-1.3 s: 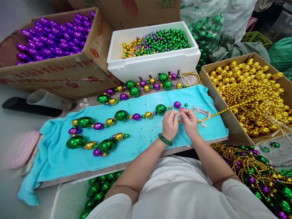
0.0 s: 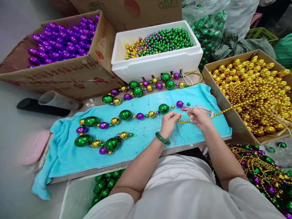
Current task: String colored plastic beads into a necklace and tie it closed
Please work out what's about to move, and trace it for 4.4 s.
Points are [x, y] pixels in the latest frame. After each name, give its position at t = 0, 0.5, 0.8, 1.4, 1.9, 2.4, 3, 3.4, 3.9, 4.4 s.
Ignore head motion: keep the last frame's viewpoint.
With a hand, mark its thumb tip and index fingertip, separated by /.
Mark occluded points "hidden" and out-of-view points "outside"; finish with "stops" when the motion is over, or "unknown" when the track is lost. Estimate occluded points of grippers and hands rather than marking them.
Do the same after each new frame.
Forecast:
strand of small gold beads: [187, 122] [186, 125] [185, 125] [189, 123] [194, 122] [187, 126] [183, 126] [176, 127] [193, 127] [195, 129]
left hand: [181, 114]/[181, 118] [179, 117]/[179, 121] [178, 117]/[179, 120] [180, 123]/[181, 125] [171, 125]/[172, 125] [164, 133]/[163, 133] [162, 132]/[160, 132] [152, 133]/[151, 134] [186, 116]/[187, 116] [206, 121]/[205, 125]
right hand: [188, 112]/[189, 113] [188, 112]/[188, 113] [186, 114]/[184, 113] [187, 112]/[189, 116] [179, 121]/[176, 120] [214, 107]/[209, 108] [210, 115]/[207, 117] [205, 120]/[203, 118] [211, 122]/[205, 116] [215, 114]/[214, 115]

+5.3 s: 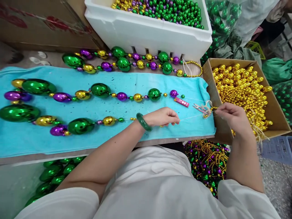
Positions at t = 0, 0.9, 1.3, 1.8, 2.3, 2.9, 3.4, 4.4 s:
strand of small gold beads: [160, 124] [165, 124] [161, 122] [163, 123] [164, 122] [167, 122] [168, 121] [170, 121]
left hand: [181, 122]/[178, 125] [141, 123]/[143, 116] [121, 130]/[125, 124] [129, 131]/[129, 123] [128, 128]/[130, 124] [135, 127]/[135, 125] [139, 127]/[140, 125] [151, 125]/[150, 124]
right hand: [214, 112]/[214, 115] [187, 118]/[188, 119] [192, 117]/[192, 119] [190, 119]/[191, 120] stops

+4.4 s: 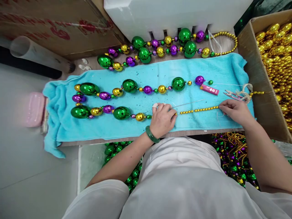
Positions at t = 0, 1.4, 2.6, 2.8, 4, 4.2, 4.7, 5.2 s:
strand of small gold beads: [196, 111] [197, 110] [176, 112] [179, 112] [194, 107] [194, 108] [190, 108] [185, 109]
left hand: [177, 115]/[176, 115] [197, 112]/[195, 111] [205, 110]/[202, 109] [212, 111]/[209, 106] [198, 99]/[196, 103] [197, 100]/[195, 103] [182, 100]/[188, 104] [167, 93]/[170, 99]
right hand: [220, 107]/[219, 109] [220, 106]/[219, 108] [221, 105]/[220, 108] [222, 105]/[219, 107] [248, 101]/[239, 97] [247, 102]/[239, 98] [245, 101]/[238, 100] [243, 103]/[238, 101]

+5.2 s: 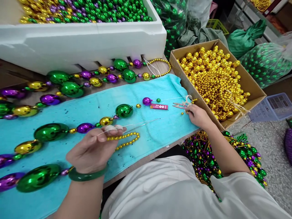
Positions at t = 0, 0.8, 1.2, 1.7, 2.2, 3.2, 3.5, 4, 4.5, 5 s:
large green, purple and gold bead necklace: [85, 128] [85, 128] [85, 128] [85, 128] [85, 128] [85, 128] [85, 128] [85, 128] [85, 128] outside
strand of small gold beads: [129, 143] [113, 152] [140, 142] [142, 137] [134, 141] [117, 150] [114, 152] [116, 151] [119, 149] [132, 138]
small thread snips with cloth ties: [182, 106] [182, 106] [182, 106] [182, 106] [182, 106] [180, 106] [183, 104] [174, 124] [169, 129] [177, 118]
left hand: [98, 137]/[104, 142] [169, 118]/[174, 115] [165, 123]/[165, 128] [157, 127]/[157, 132] [150, 131]/[150, 135] [164, 121]/[163, 123] [162, 121]/[162, 123] [161, 119]/[161, 121] [162, 123]/[163, 123] [148, 114]/[148, 114]
right hand: [189, 112]/[185, 112] [178, 118]/[171, 114] [203, 98]/[201, 98] [195, 102]/[192, 95] [172, 122]/[172, 124] [180, 107]/[182, 106] [183, 104]/[182, 104] [171, 124]/[173, 124] [166, 122]/[164, 130] [166, 116]/[165, 113]

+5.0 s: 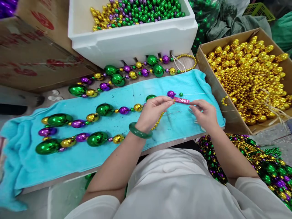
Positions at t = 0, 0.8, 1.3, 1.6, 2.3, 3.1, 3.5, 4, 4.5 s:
large green, purple and gold bead necklace: [78, 123] [61, 129] [62, 131] [65, 129] [69, 126] [55, 130] [67, 129] [70, 127] [72, 126]
strand of small gold beads: [157, 122] [163, 113] [152, 117] [153, 122] [154, 124] [147, 120] [154, 118] [163, 116] [161, 116]
small thread snips with cloth ties: [198, 111] [194, 119] [194, 119] [194, 119] [194, 119] [194, 119] [194, 119] [194, 118] [195, 112]
left hand: [173, 103]/[173, 103] [159, 128]/[160, 125] [138, 133]/[142, 136] [142, 130]/[144, 126] [161, 102]/[161, 105] [159, 91]/[162, 93] [169, 92]/[171, 92] [173, 98]/[172, 100] [165, 96]/[164, 97]
right hand: [188, 108]/[187, 106] [178, 83]/[182, 86] [187, 75]/[192, 81] [173, 92]/[177, 93] [194, 94]/[191, 93] [166, 80]/[165, 83] [176, 92]/[175, 93] [193, 111]/[197, 107] [193, 115]/[195, 117]

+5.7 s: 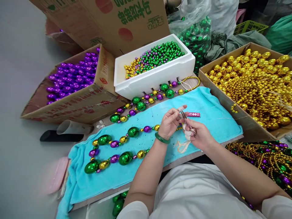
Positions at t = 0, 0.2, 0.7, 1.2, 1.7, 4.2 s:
large green, purple and gold bead necklace: [115, 144] [114, 144] [112, 144] [112, 144] [110, 146] [154, 144]
strand of small gold beads: [179, 128] [180, 128] [179, 128] [180, 128] [175, 129] [120, 163]
small thread snips with cloth ties: [186, 120] [186, 120] [188, 121] [190, 122] [201, 121] [175, 150]
left hand: [180, 113]/[178, 117] [180, 114]/[179, 117] [181, 115]/[180, 117] [180, 114]/[180, 117] [173, 112]/[173, 115] [115, 122]/[119, 124]
right hand: [186, 119]/[183, 122] [186, 119]/[183, 122] [188, 119]/[184, 122] [190, 118]/[186, 122] [194, 119]/[191, 117] [146, 130]/[143, 133]

